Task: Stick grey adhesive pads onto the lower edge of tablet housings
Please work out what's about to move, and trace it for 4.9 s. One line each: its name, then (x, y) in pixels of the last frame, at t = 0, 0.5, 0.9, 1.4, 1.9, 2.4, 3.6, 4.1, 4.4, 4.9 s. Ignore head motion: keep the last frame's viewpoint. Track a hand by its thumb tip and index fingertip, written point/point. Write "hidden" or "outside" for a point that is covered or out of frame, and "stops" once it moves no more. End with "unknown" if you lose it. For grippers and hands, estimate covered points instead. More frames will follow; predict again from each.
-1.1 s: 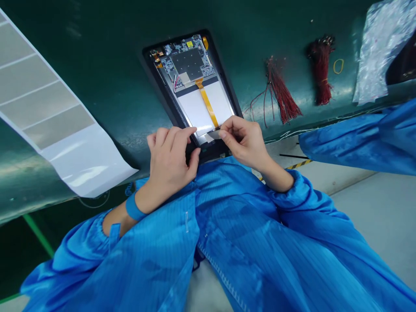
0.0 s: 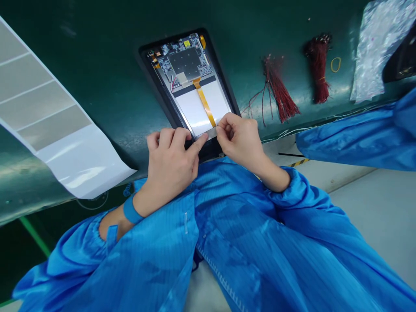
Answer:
open tablet housing in black tray: (192, 93) (192, 93) (193, 92) (197, 96) (194, 101) (195, 101) hidden hidden hidden hidden
open tablet housing in black tray: hidden hidden hidden hidden hidden hidden hidden hidden outside (182, 82)
left hand: (193, 150)/(206, 136) (193, 150)/(206, 136) (201, 152)/(208, 135) (162, 93)/(159, 94) (153, 51)/(137, 53) (141, 51)/(132, 58) unknown
right hand: (219, 129)/(222, 136) (224, 127)/(222, 126) (233, 137)/(217, 129) (233, 135)/(223, 134) (233, 135)/(225, 133) (221, 149)/(219, 151) outside outside outside (198, 23)/(190, 13)

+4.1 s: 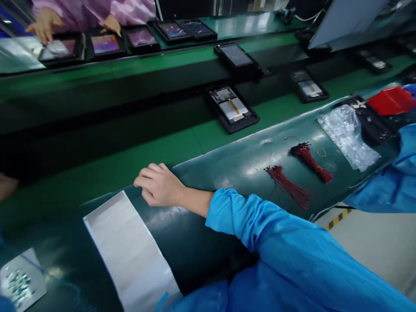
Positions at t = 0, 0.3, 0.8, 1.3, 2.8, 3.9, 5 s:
open tablet housing in black tray: (56, 172) (116, 160) (225, 209) stops
white backing sheet of grey pads: (130, 256) (130, 256) (130, 256) (151, 273) (164, 281) (132, 260) (132, 260)
grey adhesive pad: (152, 266) (152, 266) (152, 266) (152, 266) (164, 298) (215, 252) (238, 241)
right hand: (144, 185)/(137, 187) (133, 161)/(133, 157) (233, 181)/(225, 170) (192, 307)/(176, 288) outside (224, 273)/(226, 256) (248, 240)/(249, 244)

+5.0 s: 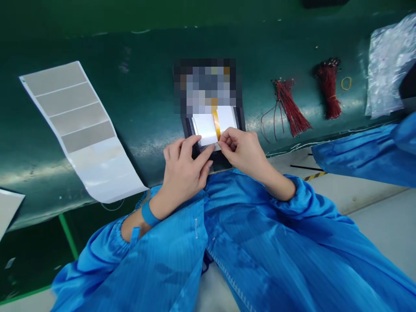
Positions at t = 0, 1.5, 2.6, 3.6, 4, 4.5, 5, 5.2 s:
open tablet housing in black tray: (210, 111) (214, 112) (216, 113) (219, 110) stops
grey adhesive pad: (212, 147) (217, 144) hidden (228, 143) (226, 144) stops
left hand: (207, 162)/(213, 148) (217, 161)/(226, 149) (227, 142)/(223, 143) (220, 135)/(223, 134) (223, 136)/(224, 139) (229, 140)/(227, 143) (216, 147)/(218, 141) (221, 152)/(224, 146)
right hand: (222, 145)/(222, 148) (270, 105)/(272, 108) (276, 103)/(270, 105) (247, 118)/(248, 126) (239, 131)/(241, 135) (238, 135)/(239, 138) (238, 144)/(237, 147) (237, 144)/(235, 146)

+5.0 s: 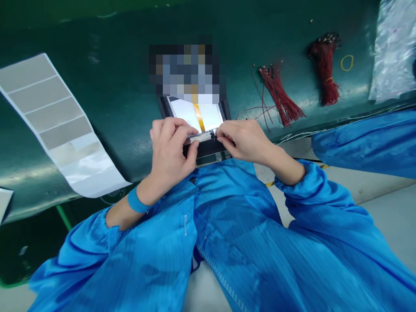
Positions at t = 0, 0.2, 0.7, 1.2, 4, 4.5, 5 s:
open tablet housing in black tray: (192, 101) (192, 101) (192, 101) (193, 103) outside stops
left hand: (195, 141)/(197, 135) (201, 146)/(204, 140) (212, 152)/(218, 144) (152, 67)/(140, 64) outside outside (17, 35)/(10, 24)
right hand: (220, 137)/(221, 141) (219, 137)/(219, 140) (220, 127)/(218, 128) (218, 122)/(215, 127) (244, 116)/(245, 120) (243, 118)/(246, 121) (243, 111)/(245, 117)

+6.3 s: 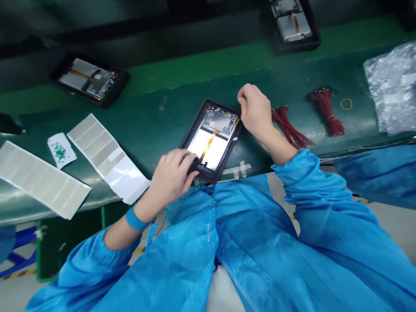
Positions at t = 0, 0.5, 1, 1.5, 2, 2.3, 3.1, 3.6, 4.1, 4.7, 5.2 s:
white backing sheet of grey pads: (108, 159) (108, 159) (108, 159) (108, 159) (108, 159) (108, 159) (108, 159) (108, 159) (108, 159) (121, 165) (114, 179)
left hand: (196, 175)/(195, 163) (215, 171)/(213, 167) (212, 167)/(215, 168) (213, 166)/(213, 170) (213, 168)/(214, 167) (217, 166)/(217, 170) (213, 173)/(218, 168) (217, 173)/(222, 168) (152, 185)/(141, 163) (130, 203)/(116, 186) (116, 187)/(73, 168)
right hand: (243, 103)/(236, 104) (224, 164)/(213, 146) (226, 163)/(224, 167) (224, 161)/(224, 164) (229, 160)/(227, 164) (226, 164)/(224, 165) (228, 163)/(224, 163) (227, 161)/(223, 162) (230, 138)/(229, 138) (144, 166)/(141, 154) (128, 170)/(128, 164)

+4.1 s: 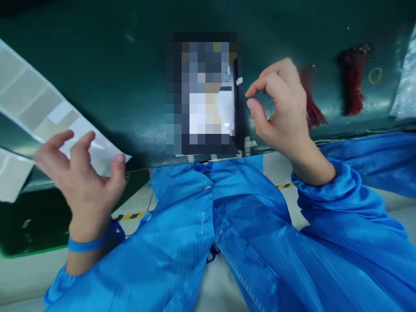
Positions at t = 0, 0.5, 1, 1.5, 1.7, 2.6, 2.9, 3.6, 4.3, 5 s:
white backing sheet of grey pads: (49, 113) (74, 128) (57, 152) (69, 150) (68, 151) (86, 124) (80, 104) (60, 91) (75, 107) (75, 107)
grey adhesive pad: hidden hidden (75, 153) (69, 139) (59, 136) (63, 146) (91, 114) (211, 141) (207, 137) (210, 136)
left hand: (131, 160)/(110, 128) (100, 184)/(72, 160) (65, 165)/outside (40, 133)/(73, 135) (29, 128)/(66, 133) outside/(76, 127) (71, 115)/(60, 108) (152, 151)/(137, 129) (196, 156)/(201, 139) (199, 156)/(200, 134)
right hand: (247, 102)/(245, 103) (116, 133)/(109, 115) (86, 137)/(85, 129) (81, 134)/(77, 132) (87, 145)/(58, 135) (63, 135)/(87, 143) (91, 97)/(102, 106) (211, 133)/(220, 139) (216, 135)/(216, 139) (224, 142)/(220, 134)

